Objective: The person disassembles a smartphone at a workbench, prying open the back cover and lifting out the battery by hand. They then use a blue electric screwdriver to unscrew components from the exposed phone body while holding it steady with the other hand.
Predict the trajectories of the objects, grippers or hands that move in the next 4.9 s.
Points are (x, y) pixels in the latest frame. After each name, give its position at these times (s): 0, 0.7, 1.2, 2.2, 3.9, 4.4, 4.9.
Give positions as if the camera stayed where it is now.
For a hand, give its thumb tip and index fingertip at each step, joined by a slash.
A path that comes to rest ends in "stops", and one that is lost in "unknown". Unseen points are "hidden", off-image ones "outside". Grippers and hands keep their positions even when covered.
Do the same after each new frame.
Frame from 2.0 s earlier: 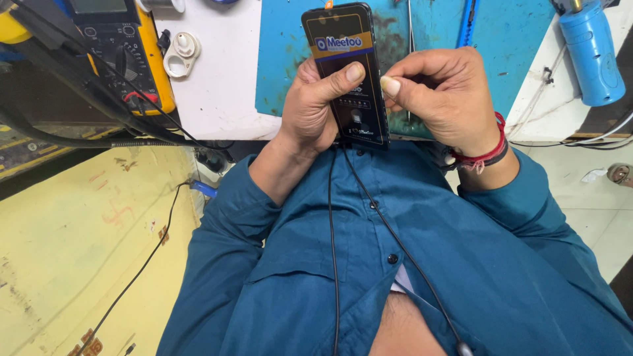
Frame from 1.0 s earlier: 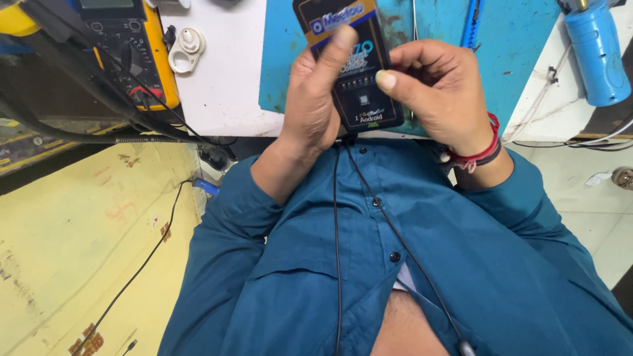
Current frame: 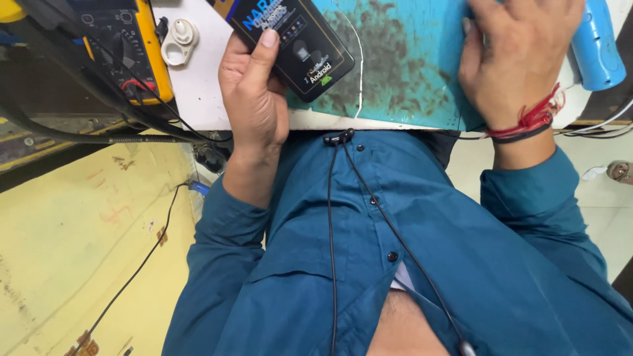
smartphone body with screen and battery: (289, 35) outside (593, 24) (586, 35) (387, 52) stops
left hand: (269, 36)/(273, 19) (227, 39)/(258, 11) (177, 71)/(224, 48) (397, 131)/(390, 49) (299, 79)/(306, 40) (301, 71)/(311, 47) (331, 67)/outside
right hand: (487, 43)/(474, 10) (593, 24)/(594, 4) (631, 47)/(610, 40) (617, 64)/(602, 57) unknown

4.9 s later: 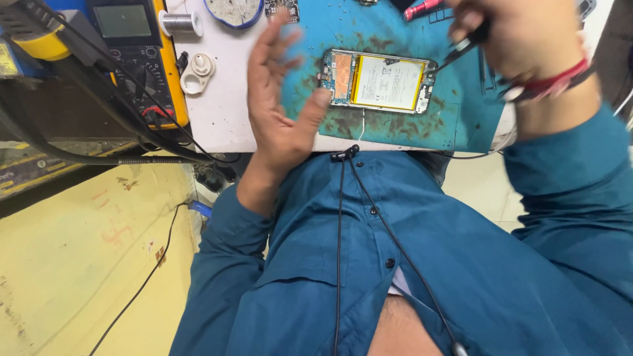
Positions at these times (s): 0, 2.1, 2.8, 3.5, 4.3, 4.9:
phone housing frame with purple rim: (460, 44) (284, 100) (320, 103) (321, 106) (342, 107) (341, 104)
left hand: (329, 98)/(279, 40) (243, 83)/(293, 43) (287, 74)/(334, 45) (285, 76)/(333, 49) (351, 119)/(355, 56) (355, 123)/(364, 69)

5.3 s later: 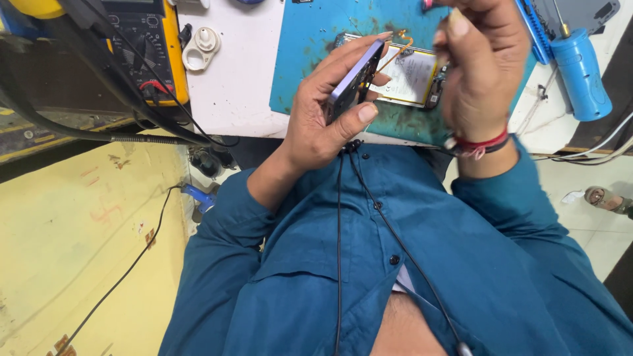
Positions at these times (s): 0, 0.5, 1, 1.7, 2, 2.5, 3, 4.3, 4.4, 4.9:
phone housing frame with purple rim: (354, 87) (366, 91) (341, 81) (351, 95) (352, 95) (352, 99) (354, 103) stops
left hand: (371, 112)/(376, 55) (373, 117)/(386, 62) (275, 72)/(334, 22) (313, 116)/(330, 22) (311, 119)/(331, 23) (309, 122)/(337, 25) (315, 136)/(337, 31) (312, 138)/(336, 32) (313, 136)/(333, 33) (305, 124)/(333, 36)
right hand: (443, 32)/(441, 7) (416, 55)/(423, 35) (378, 73)/(394, 63) (366, 67)/(375, 64) (366, 71)/(372, 65) (364, 69)/(376, 62) (370, 78)/(375, 77) (366, 74)/(376, 70) (364, 73)/(373, 68) (377, 77)/(382, 74)

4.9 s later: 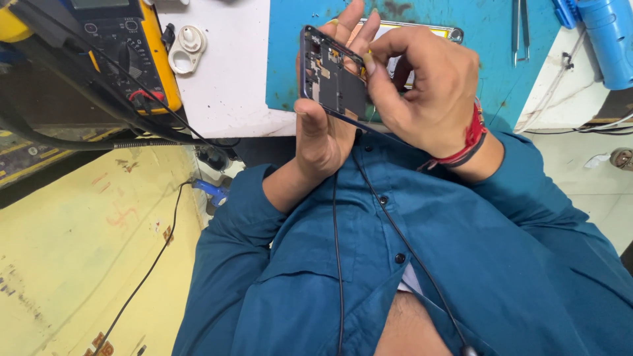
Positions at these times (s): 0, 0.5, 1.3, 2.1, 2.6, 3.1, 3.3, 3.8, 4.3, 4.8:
phone housing frame with purple rim: (353, 91) (355, 93) (354, 94) (372, 92) (376, 104) (379, 115) (380, 117) (382, 123) stops
metal tweezers: (520, 28) (520, 28) (520, 28) (520, 28) (520, 28) (535, 48) (537, 52) (429, 60) (419, 68) (403, 49)
left hand: (302, 116)/(327, 16) (304, 108)/(330, 22) (295, 106)/(330, 23) (283, 98)/(292, 32) (324, 104)/(328, 96) (323, 116)/(331, 105) (330, 121)/(332, 106) (331, 122)/(334, 108) (333, 123)/(335, 111) (327, 119)/(342, 96)
right hand: (378, 57)/(383, 54) (373, 59)/(382, 50) (374, 69)/(380, 55) (398, 110)/(401, 91) (416, 117)/(420, 96) (513, 66)/(521, 65) (532, 51)/(531, 55) (391, 98)/(394, 80) (381, 103)/(388, 94) (380, 82)/(381, 71)

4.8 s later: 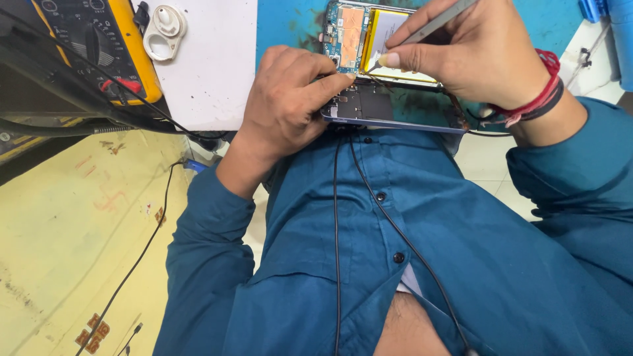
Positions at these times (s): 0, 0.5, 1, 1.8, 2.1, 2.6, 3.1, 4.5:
phone housing frame with purple rim: (393, 107) (395, 105) (398, 100) (401, 99) (401, 98) (401, 97) (402, 98) (405, 93)
metal tweezers: (425, 32) (418, 25) (407, 17) (407, 15) (408, 14) (406, 11) (403, 12) (402, 15)
left hand: (328, 100)/(347, 76) (327, 99)/(344, 85) (328, 88)/(348, 72) (336, 85)/(350, 68) (335, 86)/(351, 68) (336, 86)/(351, 69) (337, 88)/(350, 71) (332, 85)/(350, 69)
right hand: (389, 60)/(392, 48) (386, 53)/(389, 42) (381, 44)/(385, 30) (382, 40)/(388, 28) (384, 38)/(386, 29) (384, 34)/(383, 24) (381, 34)/(383, 25) (387, 31)/(386, 23)

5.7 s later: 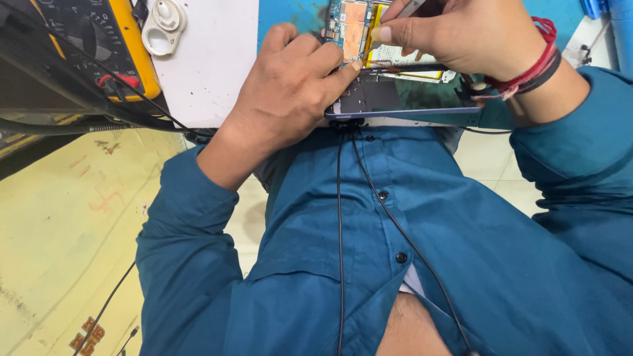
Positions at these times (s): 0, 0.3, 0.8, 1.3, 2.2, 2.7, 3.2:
phone housing frame with purple rim: (402, 94) (399, 95) (397, 96) (393, 98) (394, 45) stops
metal tweezers: (407, 12) (406, 11) (405, 13) (479, 11) hidden hidden hidden
left hand: (327, 83)/(346, 68) (329, 83)/(349, 66) (328, 83)/(342, 71) (317, 78)/(334, 75) (331, 79)/(315, 17) (334, 77)/(339, 4) (332, 75)/outside
right hand: (383, 32)/(390, 20) (385, 30)/(389, 19) (381, 34)/(387, 25) (533, 11)/outside (453, 61)/(470, 46) (485, 28)/outside (483, 51)/outside

